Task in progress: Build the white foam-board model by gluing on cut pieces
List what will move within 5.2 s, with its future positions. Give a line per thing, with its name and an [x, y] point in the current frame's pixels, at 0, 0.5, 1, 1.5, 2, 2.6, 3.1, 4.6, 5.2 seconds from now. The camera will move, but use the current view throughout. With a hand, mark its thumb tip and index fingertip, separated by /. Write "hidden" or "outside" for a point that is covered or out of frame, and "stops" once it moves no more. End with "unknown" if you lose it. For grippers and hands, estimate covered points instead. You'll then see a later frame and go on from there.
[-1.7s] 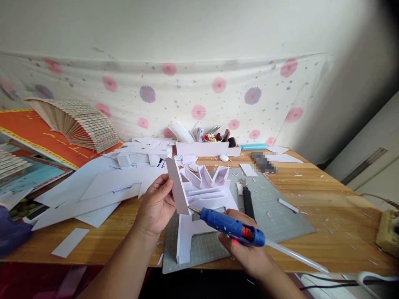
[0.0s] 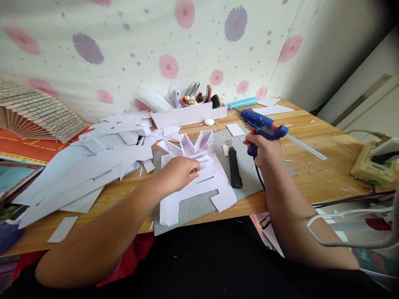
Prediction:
blue hot glue gun: [263, 125] [259, 126] [257, 127] [256, 128] [253, 132] [248, 132] [247, 132] [244, 132] [243, 132]
white foam-board strip: [201, 172] [203, 174] [204, 175] [204, 177] [193, 186] [196, 185] [196, 187] [203, 180] [203, 178]
left hand: [197, 174]/[198, 177] [197, 177]/[198, 180] [198, 177]/[197, 182] [199, 178]/[198, 181] [180, 187]/[175, 193] [174, 189]/[175, 196] [176, 188]/[173, 198] [195, 179]/[193, 187] [195, 179]/[194, 186]
right hand: [247, 135]/[251, 135] [244, 137]/[248, 135] [244, 137]/[246, 137] [242, 139]/[246, 138] [238, 142]/[242, 142] [235, 142]/[239, 144] [235, 142]/[237, 144] stops

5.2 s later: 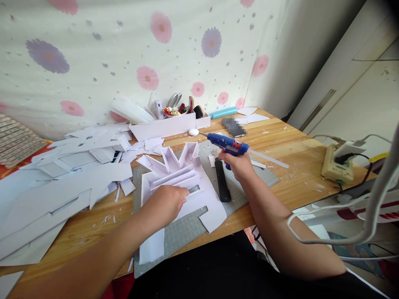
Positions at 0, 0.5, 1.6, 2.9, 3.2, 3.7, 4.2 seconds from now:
blue hot glue gun: [228, 145] [228, 144] [189, 223] [197, 226] [187, 227] [218, 211] [228, 205]
white foam-board strip: [191, 196] [190, 197] [174, 209] [176, 207] [173, 209] [174, 209] [179, 208]
left hand: [183, 198]/[181, 206] [184, 199]/[181, 206] [166, 204]/[168, 208] stops
right hand: [219, 154]/[222, 154] [219, 154]/[222, 154] [196, 217]/[199, 218] [203, 218]/[208, 221] [194, 218]/[198, 222] [218, 206]/[228, 208] [231, 201]/[236, 205]

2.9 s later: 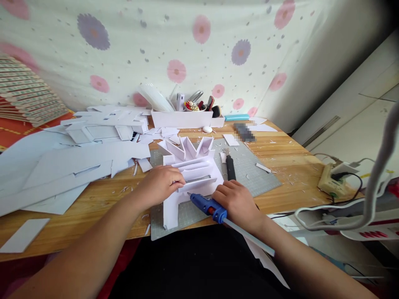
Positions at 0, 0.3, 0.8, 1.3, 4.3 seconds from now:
blue hot glue gun: [209, 207] [199, 206] [227, 198] [236, 195] [248, 133]
left hand: [182, 182]/[184, 188] [182, 183]/[183, 189] [181, 182]/[182, 188] [181, 182]/[182, 187] [163, 159]/[164, 165]
right hand: [215, 201]/[219, 204] [207, 200]/[209, 204] [228, 194]/[236, 197] [239, 192]/[244, 196] [246, 146]/[240, 144]

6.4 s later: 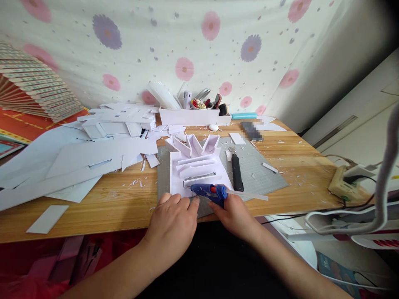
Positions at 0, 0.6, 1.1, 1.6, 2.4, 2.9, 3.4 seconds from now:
blue hot glue gun: [210, 192] [204, 192] [226, 186] [217, 191] [239, 186] [251, 173] [264, 157]
left hand: [191, 211]/[198, 200] [166, 199]/[170, 199] [156, 200]/[160, 199] [158, 199]/[160, 198] [158, 199]/[161, 199] [155, 197]/[156, 195] unknown
right hand: [210, 201]/[207, 190] [209, 202]/[205, 193] [227, 195]/[224, 190] [221, 200]/[216, 195] [242, 193]/[238, 188] [247, 183]/[243, 184] [257, 165]/[251, 164]

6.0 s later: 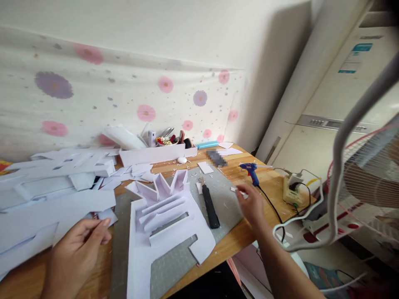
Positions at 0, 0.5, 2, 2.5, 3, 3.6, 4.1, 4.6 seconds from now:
long white foam-board strip: hidden hidden hidden hidden hidden [78, 242] [171, 238] [166, 250]
right hand: [238, 189]/[237, 187] [211, 201]/[207, 202] [210, 201]/[209, 203] [211, 203]/[209, 203] [211, 204]/[210, 205] [212, 204]/[210, 205] [195, 232]/[191, 212] [186, 232]/[181, 223]

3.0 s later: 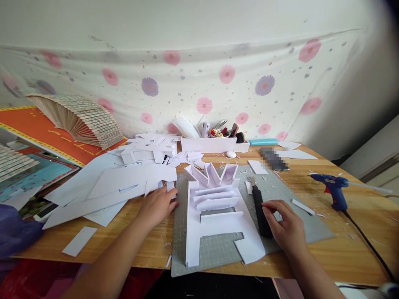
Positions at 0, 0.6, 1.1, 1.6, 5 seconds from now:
long white foam-board strip: hidden [159, 196] [223, 223] [218, 231] [270, 196]
left hand: [175, 202]/[177, 197] [148, 206]/[143, 197] [200, 223]/[200, 221] [198, 230]/[199, 235] unknown
right hand: [265, 207]/[262, 207] [267, 207]/[263, 207] [249, 229]/[245, 207] [239, 224]/[234, 213] [281, 206]/[284, 209]

